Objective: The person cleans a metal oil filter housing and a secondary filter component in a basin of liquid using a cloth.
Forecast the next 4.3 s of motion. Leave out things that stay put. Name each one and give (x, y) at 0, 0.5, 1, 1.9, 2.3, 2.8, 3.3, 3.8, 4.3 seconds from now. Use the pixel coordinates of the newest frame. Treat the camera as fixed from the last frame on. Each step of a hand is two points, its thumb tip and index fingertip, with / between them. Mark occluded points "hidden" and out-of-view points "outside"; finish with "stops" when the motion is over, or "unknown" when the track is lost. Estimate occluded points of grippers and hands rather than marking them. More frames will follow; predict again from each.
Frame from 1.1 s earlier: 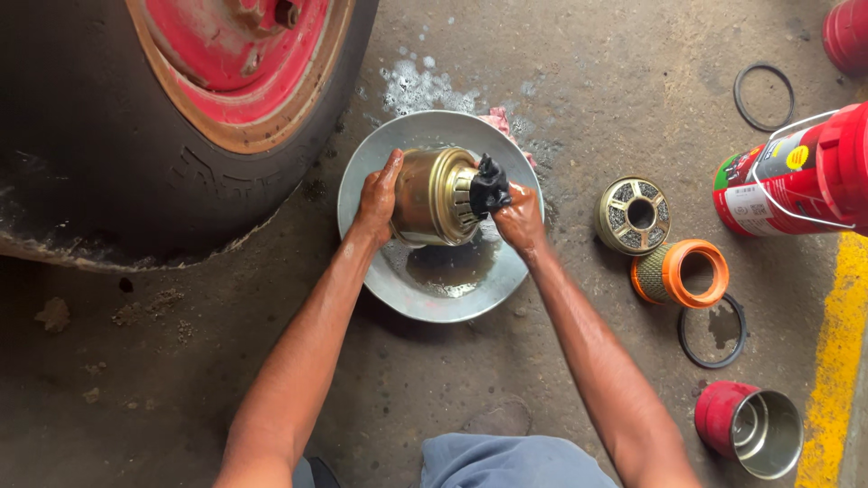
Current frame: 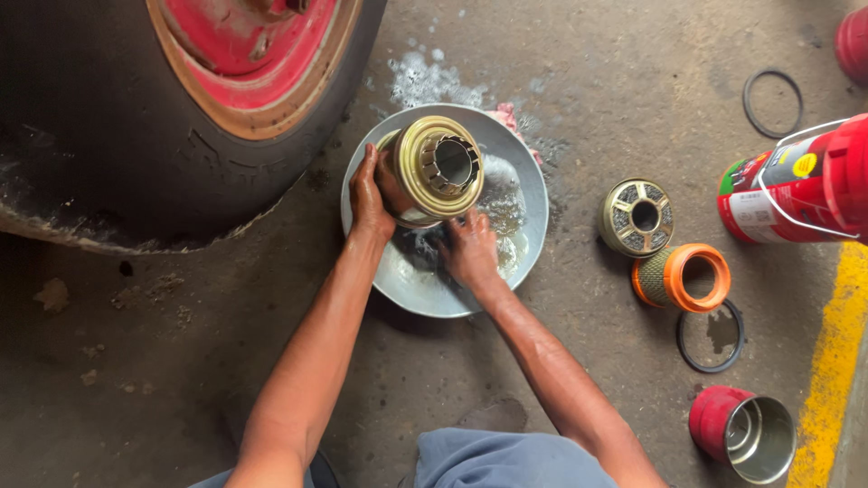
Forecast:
brass-colored metal filter housing: (430, 169) (426, 181) (450, 207) (444, 185) (436, 177) (430, 170) (441, 187) (453, 196) (450, 188)
black cleaning cloth: (437, 241) (515, 229) (427, 168) (449, 256) (460, 248) (472, 243) (480, 147) (455, 149) (521, 148)
left hand: (365, 146)/(391, 147) (370, 163)/(398, 161) (410, 171)/(430, 170) (392, 144)/(416, 152) (382, 132)/(406, 146) (370, 142)/(390, 144) (382, 160)/(395, 161) (398, 171)/(415, 173) (392, 160)/(415, 162)
right hand: (445, 239)/(452, 208) (506, 200)/(492, 196) (440, 172)/(424, 168) (482, 192)/(493, 170) (464, 225)/(457, 216) (468, 220)/(464, 213) (476, 151)/(471, 146) (472, 152)/(463, 149) (513, 155)/(518, 145)

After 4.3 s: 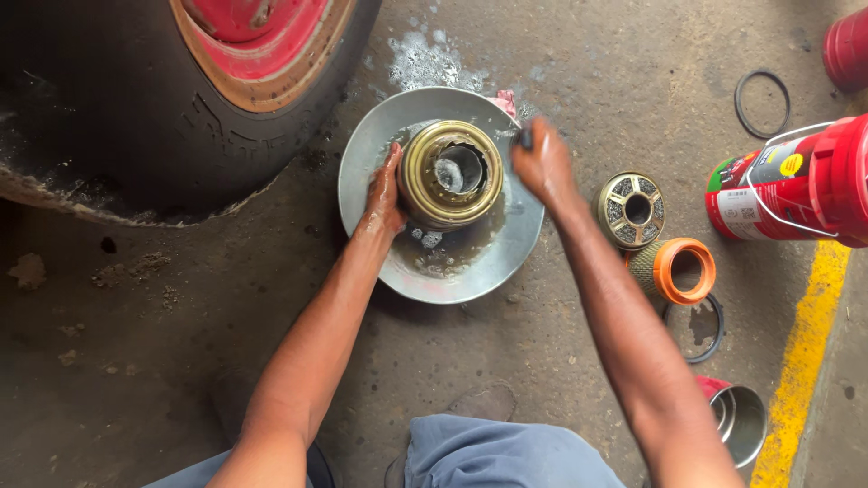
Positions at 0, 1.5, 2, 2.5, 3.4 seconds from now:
brass-colored metal filter housing: (450, 175) (446, 171) (452, 193) (456, 193) (468, 159)
black cleaning cloth: (525, 138) (528, 182) (444, 148) (442, 147) (465, 239)
left hand: (394, 143)/(416, 147) (395, 147)/(421, 149) (411, 155)/(431, 154) (415, 151)/(439, 153) (403, 126)/(433, 130)
right hand: (515, 145)/(521, 135) (516, 168)/(512, 153) (454, 151)/(443, 147) (454, 152)/(450, 143) (529, 178)/(502, 164)

